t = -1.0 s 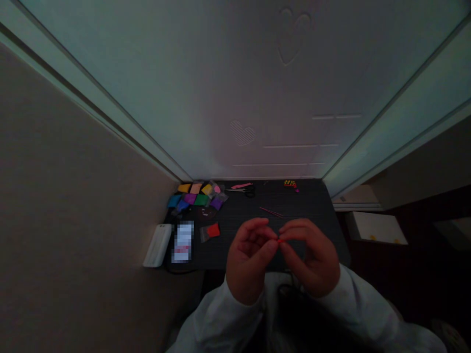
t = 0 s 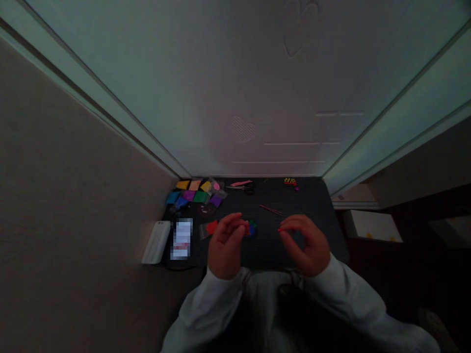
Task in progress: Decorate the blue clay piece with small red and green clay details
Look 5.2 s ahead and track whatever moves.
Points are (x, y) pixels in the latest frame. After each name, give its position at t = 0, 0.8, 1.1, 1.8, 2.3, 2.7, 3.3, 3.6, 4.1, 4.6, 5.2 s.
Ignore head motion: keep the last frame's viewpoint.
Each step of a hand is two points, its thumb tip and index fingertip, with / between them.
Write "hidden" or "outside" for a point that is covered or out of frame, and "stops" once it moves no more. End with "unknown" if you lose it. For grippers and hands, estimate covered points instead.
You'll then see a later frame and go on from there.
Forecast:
tiny red clay piece: (280, 229) (252, 230) (196, 260) (189, 268) (173, 271) (177, 268) (192, 263) (200, 260) (193, 253) stops
left hand: (245, 227)/(239, 217) (224, 235)/(218, 222) (190, 272)/(180, 250) (184, 271)/(175, 250) (172, 270)/(173, 244) (179, 267)/(179, 242) (186, 266)/(175, 247) (196, 268)/(178, 248) (192, 261)/(171, 237) (191, 259)/(173, 235) (193, 260)/(176, 239)
right hand: (284, 236)/(282, 232) (255, 234)/(251, 231) (205, 261)/(193, 257) (198, 273)/(181, 271) (184, 274)/(162, 273) (188, 271)/(170, 269) (201, 266)/(187, 263) (211, 264)/(198, 261) (204, 260)/(190, 254) (203, 254)/(189, 248) (204, 256)/(191, 252)

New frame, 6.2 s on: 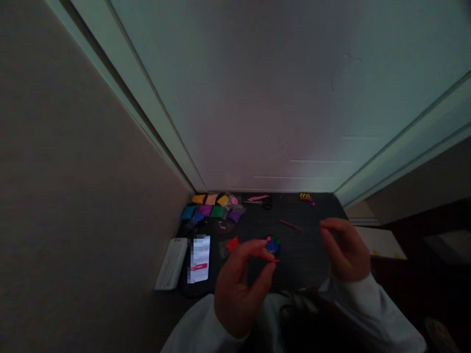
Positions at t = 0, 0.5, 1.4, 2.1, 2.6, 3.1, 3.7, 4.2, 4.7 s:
tiny red clay piece: (275, 261) (276, 255) (370, 230) (408, 228) (402, 229) (401, 236) (398, 240) (353, 231) (312, 228)
pink tweezers: (291, 226) (289, 224) outside hidden hidden (466, 244) (459, 247) (329, 231) (298, 227)
left hand: (268, 264)/(264, 244) (274, 256)/(262, 239) (354, 236)/(358, 207) (395, 241)/(398, 205) (391, 241)/(401, 207) (390, 248)/(397, 212) (389, 251)/(402, 216) (339, 240)/(337, 210) (307, 229)/(295, 211)
right hand: (319, 233)/(318, 227) (295, 221)/(296, 218) outside unknown

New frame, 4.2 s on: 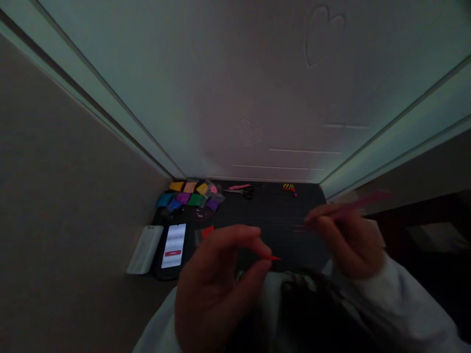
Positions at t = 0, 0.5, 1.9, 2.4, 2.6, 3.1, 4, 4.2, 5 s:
tiny red clay piece: (274, 259) (244, 243) (308, 296) (308, 297) (308, 298) (307, 296) (308, 295) (309, 296) (313, 294)
pink tweezers: (292, 243) (269, 223) stops
left hand: (263, 264)/(256, 233) (239, 244)/(227, 223) (299, 291)/(285, 244) (298, 287)/(286, 239) (298, 288)/(288, 237) (301, 289)/(289, 236) (308, 303)/(297, 275) (309, 306)/(295, 279) (313, 319)/(302, 291)

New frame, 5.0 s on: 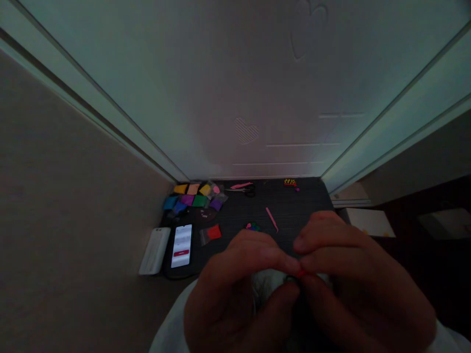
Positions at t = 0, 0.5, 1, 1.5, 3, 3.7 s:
tiny red clay piece: (302, 273) (301, 274) (302, 275) (302, 275) (281, 239) (282, 277)
left hand: (303, 295)/(285, 266) (301, 281)/(287, 259) (300, 283)/(291, 265) (302, 285)/(294, 263) (229, 247)/(223, 242) (225, 244)/(224, 238)
right hand: (305, 266)/(303, 270) (308, 270)/(306, 275) (309, 267)/(307, 271) (309, 266)/(304, 271) (285, 242)/(283, 239) (285, 279)/(284, 278)

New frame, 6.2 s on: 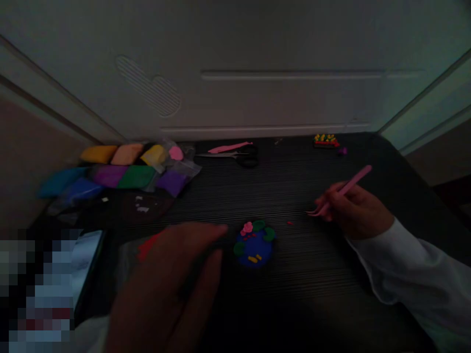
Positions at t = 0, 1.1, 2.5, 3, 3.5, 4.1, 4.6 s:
pink tweezers: (341, 192) (328, 193) (325, 205) (321, 213) stops
left hand: (219, 253)/(231, 224) (234, 228)/(233, 210) (241, 236)/(247, 211) (253, 249)/(264, 237) (255, 248)/(267, 238) stops
right hand: (329, 194)/(323, 199) (314, 196)/(310, 204) (300, 213)/(298, 215) (295, 221)/(290, 222) stops

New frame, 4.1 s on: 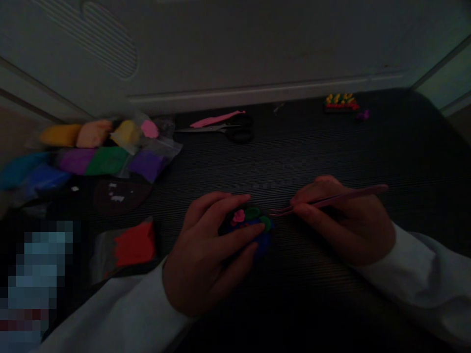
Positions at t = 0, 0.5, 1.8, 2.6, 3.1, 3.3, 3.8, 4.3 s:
tiny red clay piece: (281, 209) (281, 209) (293, 209) (290, 210) (290, 210) (289, 210) (289, 211) (252, 225)
pink tweezers: (331, 200) (331, 200) (363, 202) (355, 209) (356, 212) (355, 212) (359, 215) (326, 233)
left hand: (249, 242)/(265, 229) (248, 243)/(265, 228) (230, 231)/(242, 215) (225, 225)/(233, 210) (224, 223)/(233, 210) (225, 222)/(233, 208) (223, 220)/(232, 206) (226, 218)/(232, 204)
right hand: (296, 212)/(292, 212) (296, 210)/(293, 213) (327, 210)/(320, 211) (316, 217)/(313, 217) (318, 216)/(314, 218) (318, 216)/(314, 219) (323, 218)/(314, 220) (288, 232)/(276, 238)

